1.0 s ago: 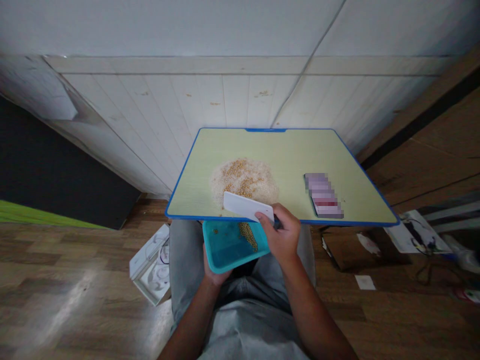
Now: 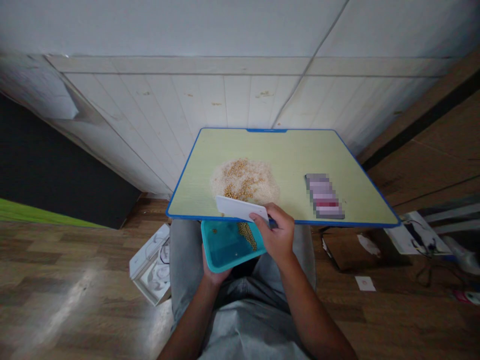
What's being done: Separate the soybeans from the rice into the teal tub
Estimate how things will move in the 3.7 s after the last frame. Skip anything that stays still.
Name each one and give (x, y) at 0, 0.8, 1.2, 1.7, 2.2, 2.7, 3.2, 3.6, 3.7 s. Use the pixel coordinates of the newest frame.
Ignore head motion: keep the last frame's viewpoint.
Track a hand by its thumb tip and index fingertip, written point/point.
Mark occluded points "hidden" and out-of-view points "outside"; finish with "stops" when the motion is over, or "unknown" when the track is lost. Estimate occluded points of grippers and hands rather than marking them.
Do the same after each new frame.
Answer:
flat white plastic scraper: (242, 210) (256, 204) (246, 212) (276, 203) (275, 205) (284, 203) (277, 198) stops
right hand: (251, 211)/(253, 221) (265, 209)/(268, 219) (256, 217)/(260, 230) (283, 208)/(284, 213) (283, 210)/(284, 215) (291, 208)/(292, 211) (285, 204)/(285, 210) stops

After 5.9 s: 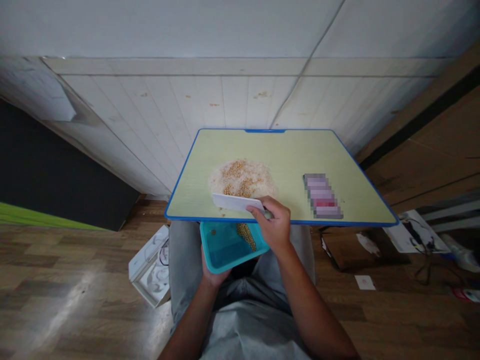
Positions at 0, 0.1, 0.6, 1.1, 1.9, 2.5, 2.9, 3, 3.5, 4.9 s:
flat white plastic scraper: (238, 203) (237, 205) (237, 209) (237, 211) (283, 197) (263, 212) (253, 212) (251, 211) (239, 207) (230, 202)
right hand: (248, 205)/(248, 211) (247, 206)/(248, 212) (245, 209)/(248, 216) (246, 211)/(249, 217) (288, 205)/(291, 205) (270, 220)/(269, 223) (260, 219)/(256, 223) (258, 218)/(253, 222) (247, 214)/(241, 221) (238, 210)/(234, 220)

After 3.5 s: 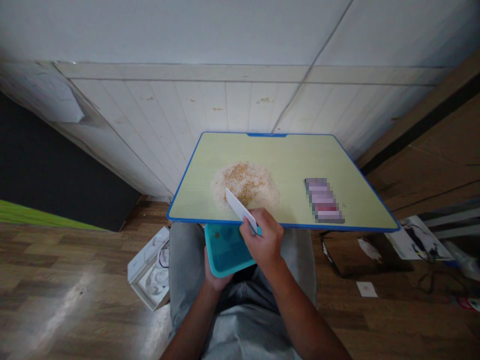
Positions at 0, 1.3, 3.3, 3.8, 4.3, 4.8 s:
flat white plastic scraper: (241, 210) (233, 204) (241, 190) (262, 191) (283, 181) (283, 178)
left hand: (218, 239)/(232, 231) (217, 238)/(229, 230) (214, 235)/(228, 227) (210, 236)/(231, 227) (216, 236)/(236, 226) (222, 238)/(244, 233)
right hand: (249, 217)/(243, 223) (240, 212)/(236, 222) (244, 203)/(247, 211) (266, 200)/(272, 206) (292, 181)/(293, 182) (296, 182)/(294, 179)

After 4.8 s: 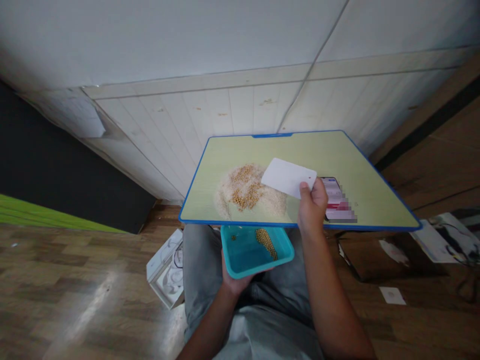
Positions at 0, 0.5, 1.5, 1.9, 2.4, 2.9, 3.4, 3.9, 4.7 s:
flat white plastic scraper: (289, 178) (289, 178) (282, 178) (278, 180) (272, 186) (270, 188) (271, 188) (269, 191) (274, 186)
right hand: (301, 182)/(300, 179) (302, 183)/(300, 178) (298, 182)/(293, 180) (295, 183)/(290, 182) (287, 186)/(282, 184) (284, 188)/(279, 186) (285, 188)/(280, 187) (283, 189)/(279, 187) (286, 186)/(283, 184)

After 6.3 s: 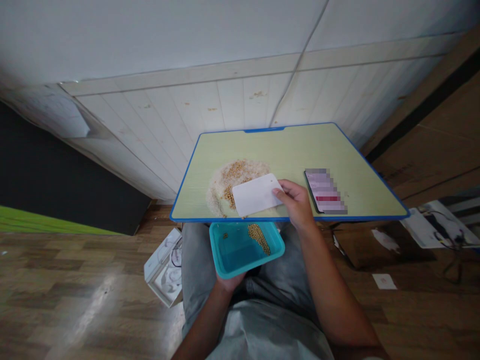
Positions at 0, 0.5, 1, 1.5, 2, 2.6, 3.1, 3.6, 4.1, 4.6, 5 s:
flat white plastic scraper: (257, 195) (266, 189) (270, 191) (271, 187) (269, 188) (267, 188) (265, 191) (264, 189) stops
right hand: (270, 189)/(267, 187) (279, 185)/(276, 184) (284, 184)/(281, 183) (285, 184)/(282, 182) (281, 182)/(279, 181) (280, 183)/(277, 181) (278, 184)/(274, 182) (277, 183)/(273, 182) (275, 184)/(273, 182) stops

